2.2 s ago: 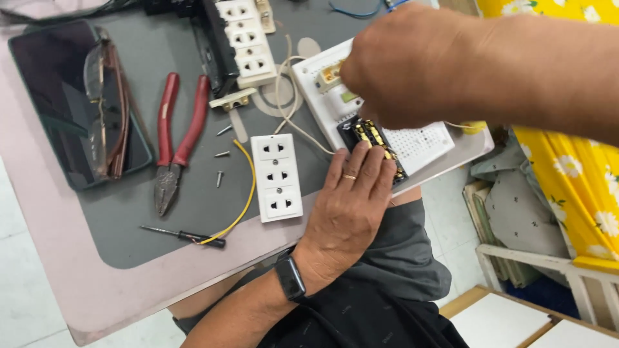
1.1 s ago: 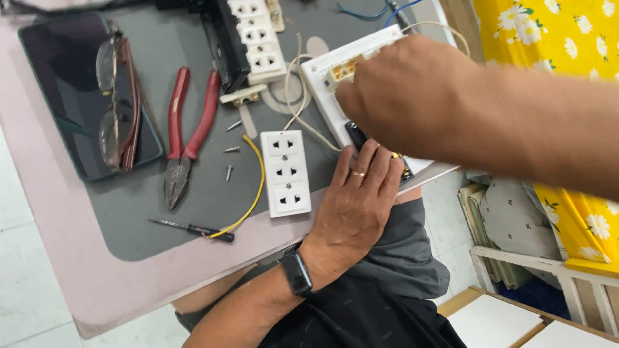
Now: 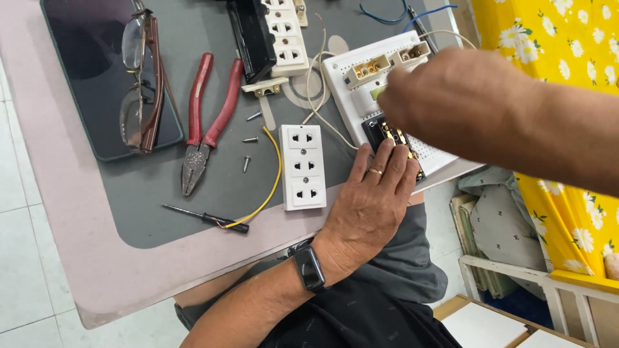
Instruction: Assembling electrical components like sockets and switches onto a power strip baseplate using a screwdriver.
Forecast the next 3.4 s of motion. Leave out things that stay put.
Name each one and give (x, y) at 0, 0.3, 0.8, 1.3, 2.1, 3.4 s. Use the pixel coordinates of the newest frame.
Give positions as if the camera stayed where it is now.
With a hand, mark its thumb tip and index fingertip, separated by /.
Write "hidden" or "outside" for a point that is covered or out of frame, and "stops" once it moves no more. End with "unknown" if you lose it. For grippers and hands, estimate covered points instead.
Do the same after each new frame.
left hand: (401, 183)/(412, 157) (401, 183)/(414, 159) (404, 184)/(412, 159) (414, 188)/(411, 157) (403, 180)/(408, 158) (406, 193)/(419, 160)
right hand: (426, 113)/(421, 106) (390, 116)/(429, 112) (382, 114)/(421, 93) (390, 117)/(417, 101) (407, 116)/(419, 119) (480, 176)/(495, 186)

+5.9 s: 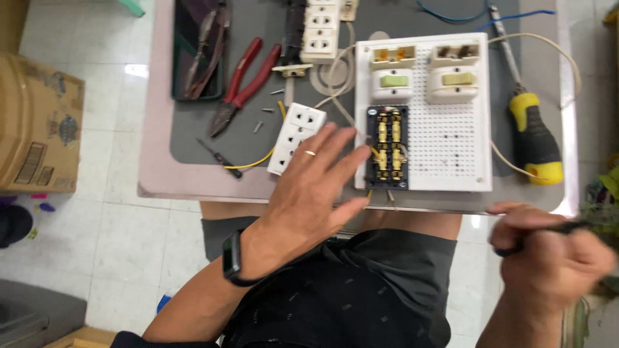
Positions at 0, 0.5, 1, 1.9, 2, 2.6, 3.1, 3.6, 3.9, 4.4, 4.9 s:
white three-outlet socket cover: (296, 139) (297, 141) (346, 152) (349, 139) (332, 128) (386, 144) (391, 143) (390, 136) (393, 140) stops
black precision screwdriver with blue cap: (542, 235) (536, 241) (585, 224) (523, 231) (536, 223) (535, 201) (508, 169) (497, 145) (503, 149) (500, 149) (493, 150)
left hand: (360, 197)/(361, 149) (280, 193)/(304, 111) (334, 207)/(352, 110) (344, 187)/(354, 98) (331, 179)/(338, 90) (385, 195)/(388, 114) (390, 195)/(399, 109) (391, 194)/(386, 93) (392, 193)/(394, 97) (400, 189)/(396, 98) (411, 192)/(396, 97)
right hand: (549, 230)/(519, 229) (529, 264)/(533, 216) (583, 266)/(569, 257) (539, 242)/(550, 245) (535, 238)/(556, 241) (547, 223)/(568, 212) (532, 175)/(573, 155) (544, 149)/(552, 130) (558, 153)/(560, 137) (553, 153)/(557, 138) (545, 154)/(554, 137)

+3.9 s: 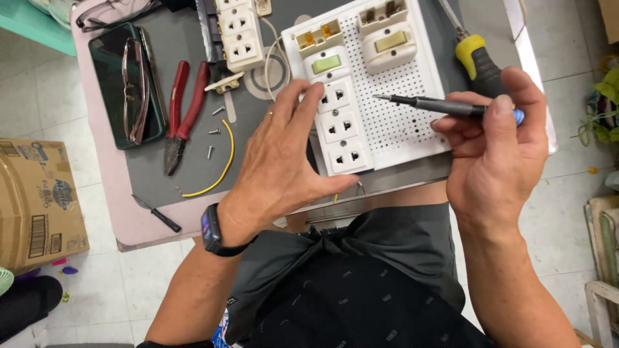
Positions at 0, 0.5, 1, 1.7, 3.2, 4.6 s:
black precision screwdriver with blue cap: (449, 107) (446, 108) (440, 112) (409, 84) (377, 142) (370, 129)
left hand: (353, 184)/(319, 87) (357, 179)/(321, 89) (370, 178)/(321, 87) (362, 170)/(317, 81) (368, 172)/(318, 94) (359, 185)/(319, 91)
right hand: (503, 99)/(504, 78) (497, 100)/(502, 79) (490, 103)/(499, 80) (443, 71)/(448, 27) (389, 119)/(375, 102) (358, 130)/(413, 108)

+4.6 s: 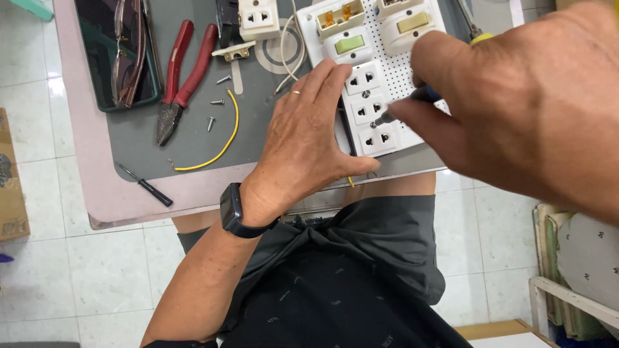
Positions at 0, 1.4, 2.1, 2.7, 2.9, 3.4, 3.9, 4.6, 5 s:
black precision screwdriver with blue cap: (406, 106) (427, 73) (416, 74) (428, 56) (432, 67) (455, 68) (398, 130) (419, 135) (415, 59)
left hand: (374, 168)/(347, 68) (372, 169)/(344, 68) (371, 168)/(345, 67) (337, 158)/(319, 86) (302, 110)/(317, 123) (320, 113)/(324, 112) (302, 116)/(305, 132) (373, 142)/(346, 75) (374, 145)/(348, 76)
right hand: (394, 107)/(455, 88) (432, 49)/(455, 60) (409, 62)/(441, 55) (443, 37)/(428, 35) (458, 42)/(447, 26) (497, 41)/(496, 10) (359, 148)/(378, 93) (394, 157)/(401, 82) (465, 7)/(452, 13)

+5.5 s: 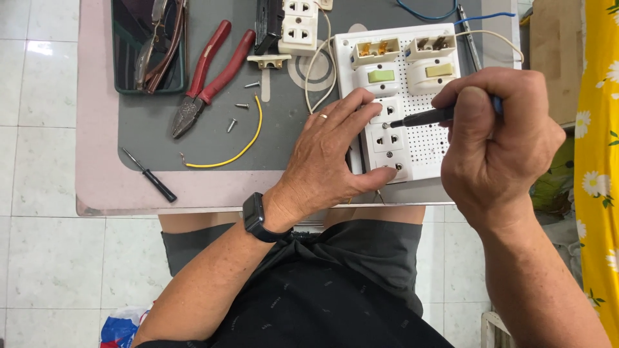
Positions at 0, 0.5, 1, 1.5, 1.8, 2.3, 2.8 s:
black precision screwdriver with blue cap: (448, 114) (437, 117) (429, 97) (423, 101) (428, 100) (415, 103) (451, 140)
left hand: (391, 174)/(379, 108) (393, 176)/(378, 110) (398, 187)/(377, 106) (398, 188)/(378, 107) (395, 186)/(379, 106) (400, 189)/(373, 92) (393, 190)/(375, 99)
right hand: (478, 88)/(461, 92) (453, 91)/(444, 91) (423, 87)/(428, 47) (417, 89)/(458, 69) (429, 94)/(460, 63) (409, 94)/(477, 82) (438, 145)/(462, 132)

